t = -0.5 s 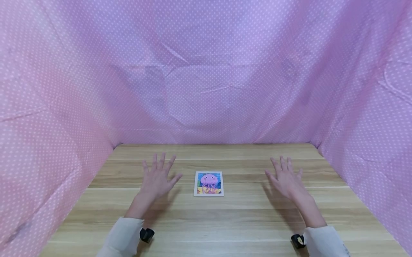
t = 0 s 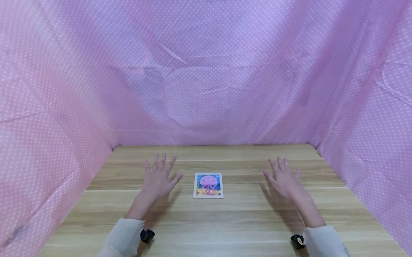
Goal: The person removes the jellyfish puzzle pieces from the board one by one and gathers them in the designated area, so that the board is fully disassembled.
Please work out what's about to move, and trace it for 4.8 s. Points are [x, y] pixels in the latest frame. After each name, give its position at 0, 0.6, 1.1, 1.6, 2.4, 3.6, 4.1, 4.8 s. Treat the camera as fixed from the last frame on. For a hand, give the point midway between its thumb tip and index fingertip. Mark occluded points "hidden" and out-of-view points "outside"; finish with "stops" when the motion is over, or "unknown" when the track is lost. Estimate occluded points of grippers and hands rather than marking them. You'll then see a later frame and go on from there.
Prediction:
right hand: [267, 166] [262, 166] [253, 167] [242, 168] [223, 172] [204, 176] [200, 177] [196, 180]

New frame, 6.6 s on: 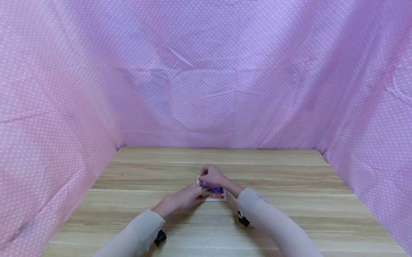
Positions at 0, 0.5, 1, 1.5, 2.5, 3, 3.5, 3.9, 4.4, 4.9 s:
blue and pink corner puzzle piece: [202, 181] [204, 177] [218, 174] [233, 178] [238, 181] stops
right hand: [198, 181] [202, 177] [217, 173] [233, 177] [238, 179] [227, 174] [213, 178] [208, 179] [204, 183] [204, 181]

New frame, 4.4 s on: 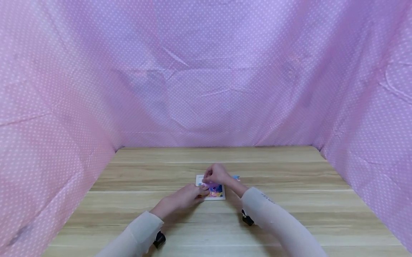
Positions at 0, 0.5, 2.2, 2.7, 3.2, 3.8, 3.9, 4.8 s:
pink edge puzzle piece: [209, 181] [209, 181] [223, 171] [233, 172] [242, 175] [247, 179] stops
right hand: [202, 183] [203, 181] [222, 171] [235, 172] [245, 176] [250, 178] stops

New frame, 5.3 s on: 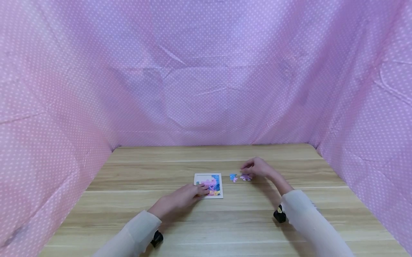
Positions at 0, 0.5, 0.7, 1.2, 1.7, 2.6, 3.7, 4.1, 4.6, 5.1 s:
left hand: [205, 197] [205, 196] [205, 196] [205, 196] [206, 196] [205, 197] [206, 197] [207, 197] [216, 199] [216, 198]
right hand: [242, 172] [229, 172] [225, 172] [216, 174] [211, 176] [207, 180] [212, 180] stops

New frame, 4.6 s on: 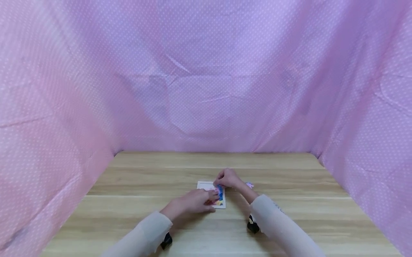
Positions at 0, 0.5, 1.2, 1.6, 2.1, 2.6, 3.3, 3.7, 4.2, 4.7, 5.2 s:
blue and pink corner puzzle piece: [219, 186] [218, 185] [226, 184] [235, 180] [245, 180] [255, 180] [261, 187] stops
left hand: [218, 206] [217, 205] [215, 205] [207, 204] [205, 209] stops
right hand: [214, 186] [214, 187] [224, 182] [235, 179] [246, 179] [256, 179] [263, 186] [264, 188] [265, 189] [261, 181] [248, 178]

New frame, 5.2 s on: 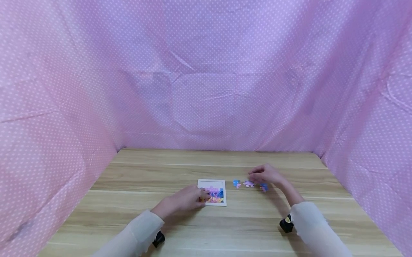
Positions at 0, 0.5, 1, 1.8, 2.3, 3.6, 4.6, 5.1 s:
left hand: [208, 204] [207, 205] [207, 205] [207, 205] [207, 205] [209, 205] [216, 207] [216, 206]
right hand: [250, 176] [238, 179] [226, 182] [218, 190] [216, 194] [219, 193] [218, 192] [221, 190]

